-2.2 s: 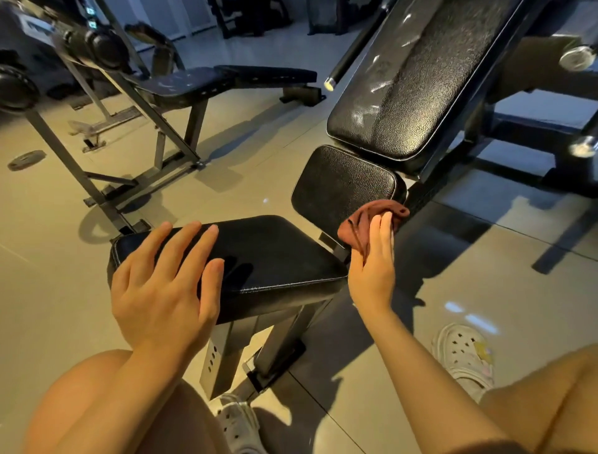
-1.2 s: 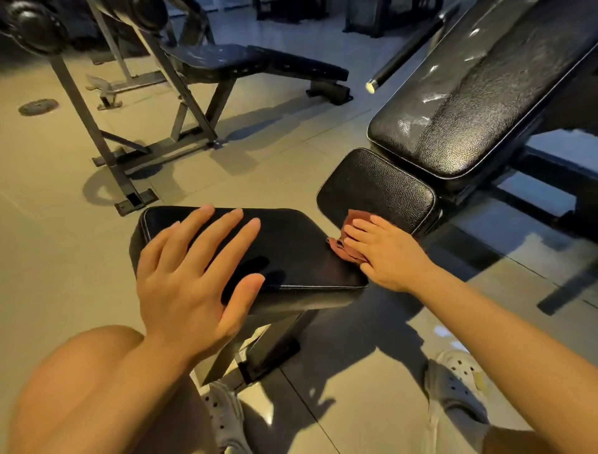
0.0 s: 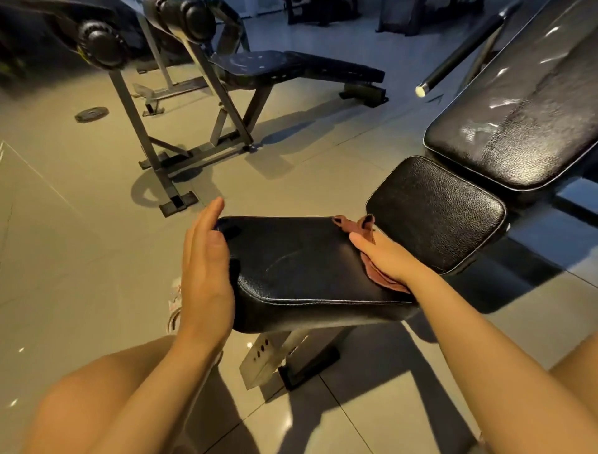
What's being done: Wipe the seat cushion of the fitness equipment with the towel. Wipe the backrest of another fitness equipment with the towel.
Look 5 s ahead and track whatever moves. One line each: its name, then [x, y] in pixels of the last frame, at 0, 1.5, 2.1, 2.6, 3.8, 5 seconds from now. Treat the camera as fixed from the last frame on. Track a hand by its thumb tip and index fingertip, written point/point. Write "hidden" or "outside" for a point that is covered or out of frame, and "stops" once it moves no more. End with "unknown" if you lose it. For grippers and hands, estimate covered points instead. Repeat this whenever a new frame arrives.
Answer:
reddish-brown towel: [372, 253] [349, 265] [224, 270] [394, 287] [171, 216] [156, 177]
left hand: [211, 224]/[219, 192] [185, 194]/[226, 173] [142, 196]/[182, 168] [203, 193]/[227, 172] [105, 151]/[165, 141] [171, 152]/[157, 151]
right hand: [351, 232]/[346, 221] [328, 235]/[330, 223] [208, 292]/[208, 253] [386, 256]/[380, 248] [143, 211]/[180, 219] [151, 178]/[169, 178]

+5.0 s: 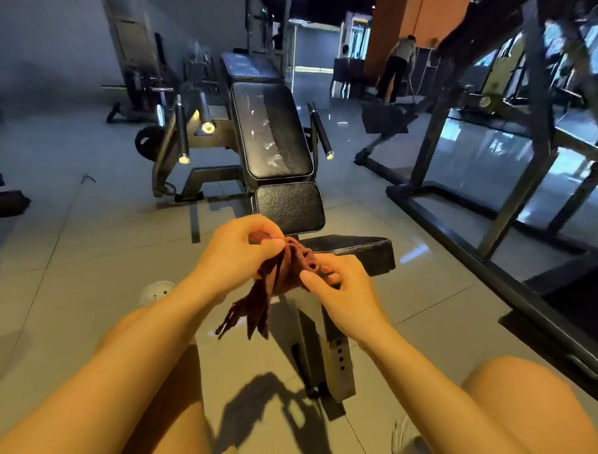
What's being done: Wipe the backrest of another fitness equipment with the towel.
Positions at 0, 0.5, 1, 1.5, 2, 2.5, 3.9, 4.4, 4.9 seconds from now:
reddish-brown towel: [273, 281] [223, 264] [212, 252] [220, 232] [209, 233] [236, 251] [310, 266] [267, 257] [308, 266]
left hand: [282, 239]/[287, 242] [239, 236]/[239, 233] [231, 231]/[236, 218] [232, 213]/[241, 197] [222, 213]/[233, 211] [228, 222]/[234, 225] [265, 231]/[283, 242] [269, 229]/[284, 241] [266, 221]/[283, 240]
right hand: [299, 266]/[293, 261] [244, 238]/[237, 249] [233, 233]/[223, 241] [242, 217]/[234, 214] [236, 220]/[230, 217] [284, 255]/[287, 249] [317, 251]/[335, 275] [274, 240]/[282, 248] [307, 249]/[333, 280]

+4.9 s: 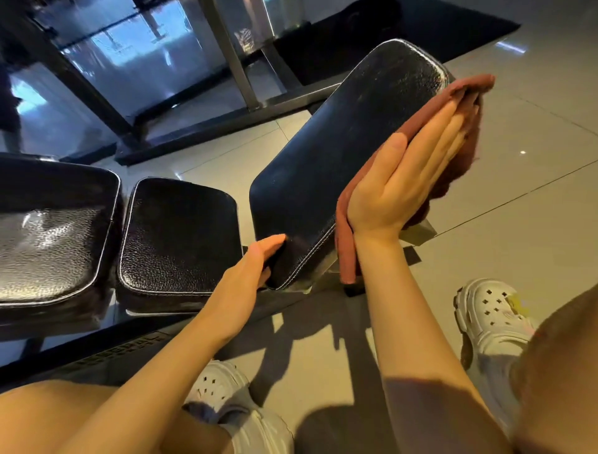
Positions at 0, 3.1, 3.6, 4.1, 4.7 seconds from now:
reddish-brown towel: [411, 164] [362, 241] [318, 282] [258, 336] [120, 411]
left hand: [266, 248]/[291, 235] [279, 249]/[284, 218] [268, 237]/[272, 227] [254, 389]/[254, 348] [70, 440]/[85, 421]
right hand: [413, 137]/[448, 125] [356, 215]/[393, 204] unknown

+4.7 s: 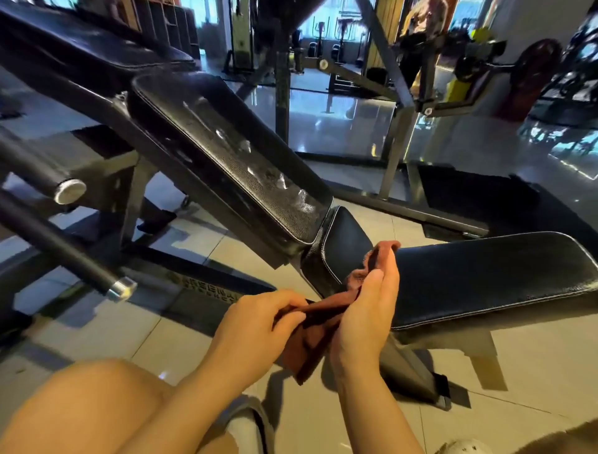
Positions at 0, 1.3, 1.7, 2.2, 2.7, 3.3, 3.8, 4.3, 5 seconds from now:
reddish-brown towel: [332, 314] [254, 188] [297, 234] [237, 170] [242, 178] [243, 178] [212, 141] [245, 170] [263, 191]
left hand: [305, 308]/[316, 305] [138, 205]/[117, 183] [126, 196]/[98, 177] [123, 194]/[97, 171] [118, 195]/[99, 178] [124, 206]/[107, 190] [119, 207]/[105, 190] [112, 184]/[92, 155] [106, 184]/[84, 155]
right hand: [377, 269]/[385, 243] [214, 143]/[217, 114] [280, 185]/[291, 170] [171, 92]/[181, 67] [249, 141]/[253, 146] [217, 136]/[227, 127] [181, 100]/[180, 76] [212, 126]/[220, 106] [242, 161]/[252, 142]

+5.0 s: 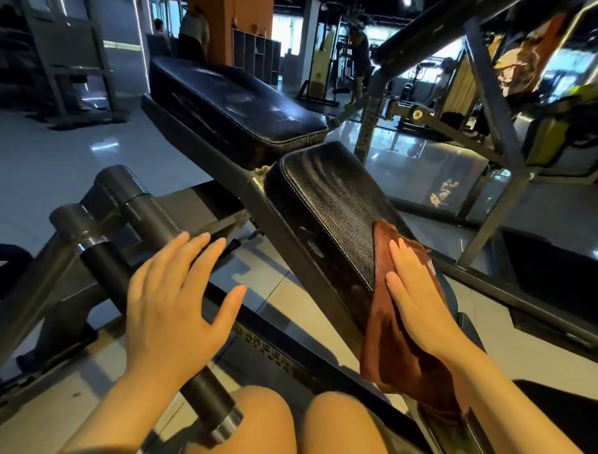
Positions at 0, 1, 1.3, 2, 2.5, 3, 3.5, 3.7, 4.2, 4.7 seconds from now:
reddish-brown towel: [406, 314] [369, 286] [329, 236] [323, 232] [382, 317] [326, 239] [377, 307] [325, 231] [395, 331] [412, 331]
left hand: [237, 284]/[217, 240] [230, 279]/[212, 241] [222, 274]/[206, 240] [223, 274]/[208, 236] [224, 283]/[210, 246] [215, 279]/[203, 244] [227, 298]/[219, 257] [222, 295]/[214, 258] [236, 312]/[226, 276] [250, 317]/[237, 284]
right hand: [389, 274]/[391, 239] [324, 280]/[357, 218] [285, 212]/[330, 171] [279, 198]/[334, 167] [342, 292]/[394, 251] [291, 217]/[338, 176] [341, 275]/[385, 236] [285, 197]/[335, 164] [367, 318]/[402, 263] [399, 274]/[408, 251]

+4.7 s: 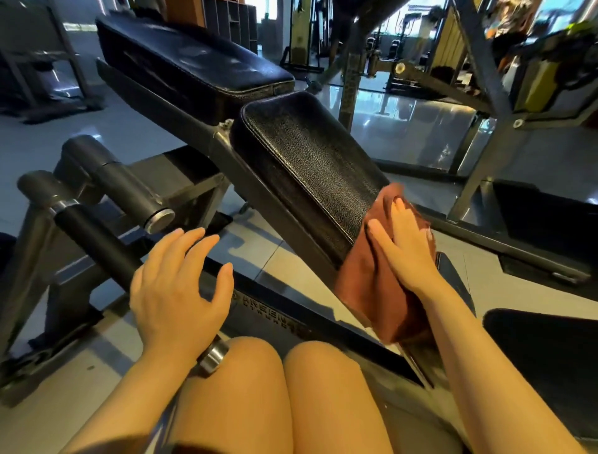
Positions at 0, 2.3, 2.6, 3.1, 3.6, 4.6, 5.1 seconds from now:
reddish-brown towel: [385, 267] [350, 254] [282, 176] [349, 251] [289, 173] [305, 206] [301, 201]
left hand: [225, 263]/[211, 236] [218, 265]/[213, 243] [211, 262]/[207, 241] [198, 249]/[195, 226] [209, 241]/[207, 223] [258, 213]/[261, 213] [241, 196]/[238, 199]
right hand: [367, 212]/[381, 194] [316, 228]/[356, 203] [234, 148]/[288, 110] [315, 232]/[346, 202] [238, 147]/[271, 89] [300, 137]/[297, 135] [344, 107]/[347, 106]

